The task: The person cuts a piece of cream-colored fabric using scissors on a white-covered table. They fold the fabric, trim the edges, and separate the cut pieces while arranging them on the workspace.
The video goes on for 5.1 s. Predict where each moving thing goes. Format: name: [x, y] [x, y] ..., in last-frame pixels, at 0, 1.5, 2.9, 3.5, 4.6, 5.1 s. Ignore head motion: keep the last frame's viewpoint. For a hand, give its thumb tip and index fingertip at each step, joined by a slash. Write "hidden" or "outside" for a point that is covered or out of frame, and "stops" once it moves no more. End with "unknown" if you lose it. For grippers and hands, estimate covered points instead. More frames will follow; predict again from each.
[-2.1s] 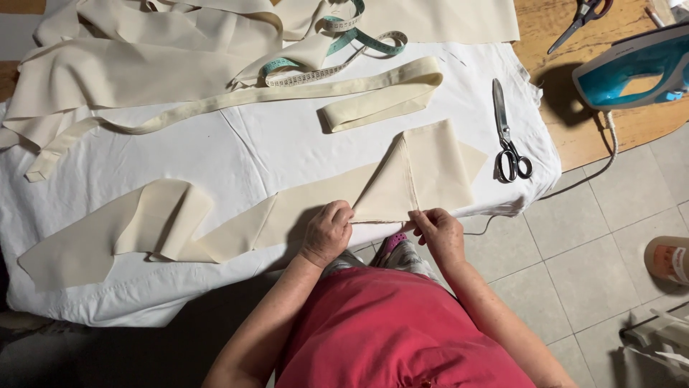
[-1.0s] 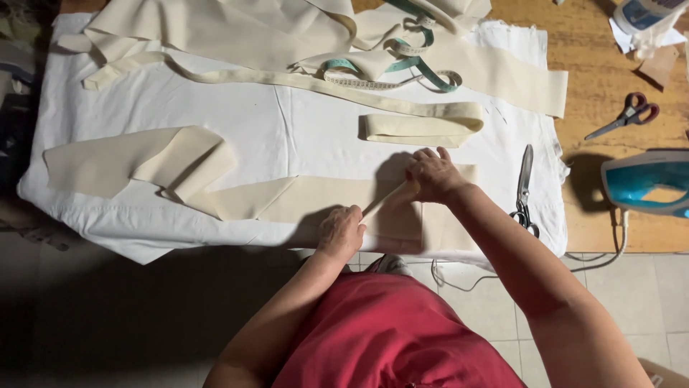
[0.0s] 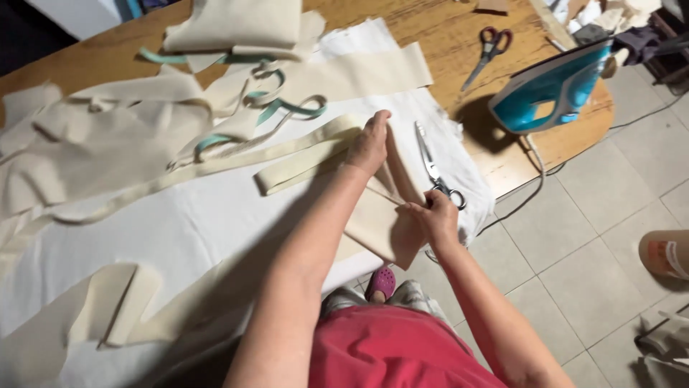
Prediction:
black-handled tailor shears: [435, 175] [456, 220] [438, 220] [438, 212] [433, 188] [429, 180]
folded cream fabric piece: [385, 207] [395, 179] [393, 177] [393, 175] [391, 172] [388, 173]
left hand: [381, 135]/[388, 114] [401, 166]/[395, 140] stops
right hand: [407, 207]/[421, 199] [461, 245]/[463, 229] [443, 226]/[432, 241] [444, 216]/[430, 234] [437, 190]/[428, 211] [430, 181]/[424, 202]

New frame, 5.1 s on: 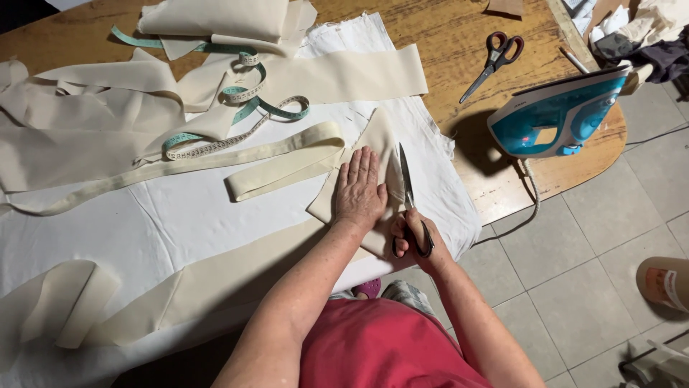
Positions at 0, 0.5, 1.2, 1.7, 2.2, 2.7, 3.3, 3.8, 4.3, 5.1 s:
black-handled tailor shears: [409, 202] [406, 193] [407, 173] [404, 161] [399, 150] [396, 135] [400, 122] [437, 132] [430, 159] [431, 168]
wide cream fabric strip with pointed end: [105, 309] [105, 309] [105, 309] [105, 309] [105, 309] [105, 309] [105, 309] [105, 309] [101, 300] [84, 302]
left hand: [383, 185]/[374, 152] [383, 186]/[374, 152] [385, 188]/[375, 152] [388, 187]/[374, 152] [387, 195]/[372, 149] [388, 182]/[371, 145] [386, 180]/[374, 147] [384, 179]/[372, 145] [288, 246]/[268, 230] [262, 215]/[250, 211]
right hand: [408, 205]/[400, 226] [406, 197]/[400, 216] [406, 175]/[398, 200] [403, 168]/[398, 192] [399, 161]/[397, 180] [396, 147]/[396, 165] [394, 136]/[397, 155] [441, 156]/[446, 147] [439, 193]/[443, 176] [387, 240]/[393, 252]

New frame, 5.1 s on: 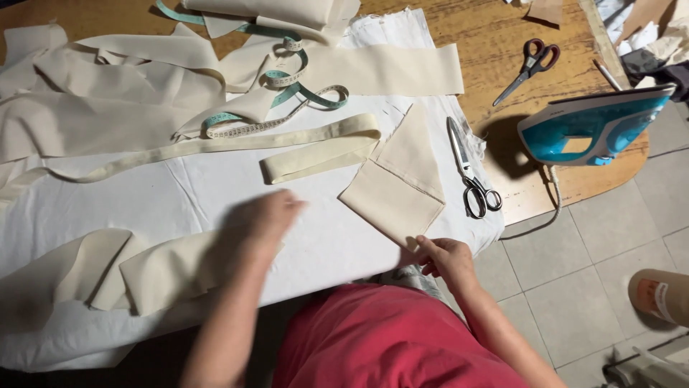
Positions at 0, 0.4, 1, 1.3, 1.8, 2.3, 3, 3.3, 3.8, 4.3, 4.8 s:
black-handled tailor shears: [467, 172] [467, 172] [467, 174] [468, 173] [473, 214] [480, 249] [487, 278] [466, 271] [445, 259] [442, 257] [437, 251]
folded cream fabric piece: [398, 181] [400, 183] [374, 205] [378, 205] [382, 204] [382, 204] [377, 202] stops
left hand: [300, 204]/[288, 199] [363, 205]/[357, 212] [343, 227]/[341, 237] [371, 258]/[370, 269] [333, 168]/[334, 149] [349, 172]/[345, 158] [404, 254]/[397, 248] [414, 239]/[407, 239] [414, 238]/[411, 233] [411, 234]/[408, 239] [412, 233]/[410, 240]
right hand: [419, 237]/[421, 250] [403, 243]/[408, 255] [487, 208]/[495, 193] [482, 212]/[493, 192] [480, 249]/[481, 235] [495, 287]/[486, 254] [509, 313]/[485, 286] [483, 301]/[461, 278] [450, 285]/[447, 278] [440, 285]/[444, 283] [436, 276]/[439, 274]

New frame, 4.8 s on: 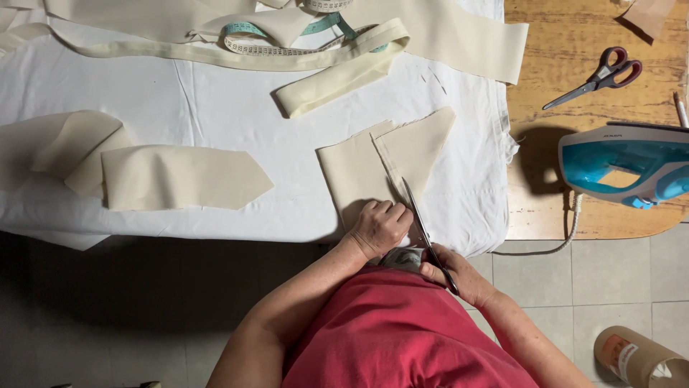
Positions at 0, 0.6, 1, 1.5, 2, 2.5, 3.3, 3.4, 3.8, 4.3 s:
black-handled tailor shears: [426, 239] [420, 232] [419, 231] [412, 221] [413, 219] [411, 211] [413, 197] [413, 195] [411, 191] [410, 184]
left hand: [406, 213]/[402, 220] [406, 214]/[402, 219] [408, 214]/[400, 214] [389, 201]/[390, 177] [389, 203]/[391, 177] [388, 202]/[391, 177] [388, 202]/[384, 162] stops
right hand: [416, 264]/[420, 264] [413, 257]/[424, 262] [413, 259]/[424, 264] [402, 248]/[415, 254] [400, 248]/[414, 251] [398, 238]/[416, 243] [395, 231]/[413, 235] [393, 230]/[412, 232] [391, 222]/[409, 228] [389, 214]/[409, 220]

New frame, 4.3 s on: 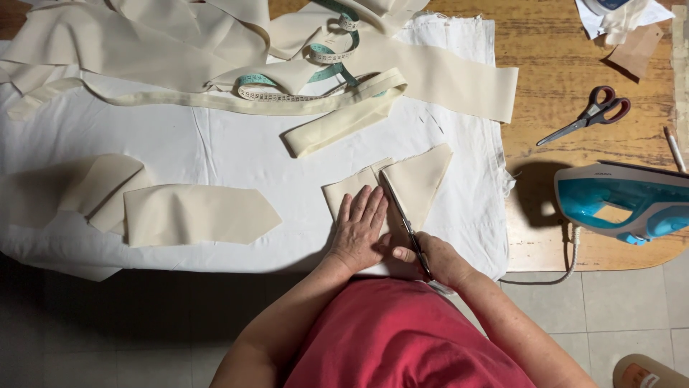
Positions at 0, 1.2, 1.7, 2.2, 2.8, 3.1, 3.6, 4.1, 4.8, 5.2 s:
black-handled tailor shears: [408, 226] [473, 223] [451, 221] [451, 221] [451, 221] [451, 221] [451, 221] [458, 218] [444, 257] [457, 234]
folded cream fabric piece: [378, 205] [377, 216] [363, 218] [363, 218] [363, 218] [370, 216] [341, 215] [340, 207] [329, 188] [336, 192]
triangular cream fabric piece: hidden [411, 186] [411, 186] [407, 179] [412, 172] [516, 111] [482, 133] [477, 138] stops
thin cream fabric trimming: hidden [391, 214] [373, 209] hidden hidden hidden hidden hidden hidden hidden
left hand: [388, 240]/[385, 200] [379, 213]/[386, 197] [377, 201]/[375, 208] [262, 300]/[260, 302] [323, 214]/[312, 205] [346, 214]/[333, 214] [312, 212]/[299, 213] [309, 199]/[299, 198] [309, 168]/[292, 167] [310, 182]/[296, 182]
right hand: [391, 249]/[411, 253] [454, 248]/[472, 244] [430, 237]/[444, 214] [400, 218]/[404, 211] [418, 202]/[422, 199] [541, 135]/[543, 139] [456, 162]/[462, 154] [454, 255]/[472, 233] [442, 293]/[451, 271] [460, 262]/[473, 244]

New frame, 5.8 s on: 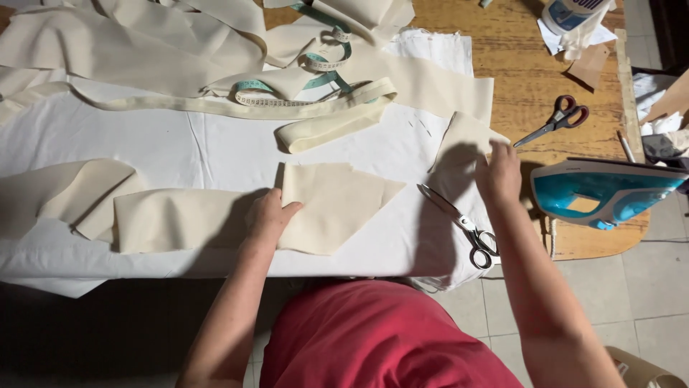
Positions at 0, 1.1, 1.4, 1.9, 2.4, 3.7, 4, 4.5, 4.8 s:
folded cream fabric piece: [332, 205] [325, 202] [325, 202] [328, 203] [327, 203] [324, 200] [307, 196] stops
triangular cream fabric piece: [465, 141] [366, 228] [353, 244] [343, 255] [343, 253] [331, 217] [351, 211] [355, 232] [351, 207]
left hand: [301, 206]/[281, 201] [366, 231]/[361, 216] [338, 240]/[336, 235] [330, 252]/[323, 248] [329, 250]/[322, 247] [316, 213]/[304, 217] [341, 220]/[339, 216] [339, 217]/[350, 222] [341, 201]/[338, 197]
right hand: [480, 163]/[492, 146] [384, 225]/[392, 216] [380, 242]/[387, 230] [402, 191]/[410, 187] [403, 193]/[411, 191] [391, 200]/[393, 187] [356, 213]/[356, 217] [368, 224]/[371, 232] [359, 236]/[362, 227]

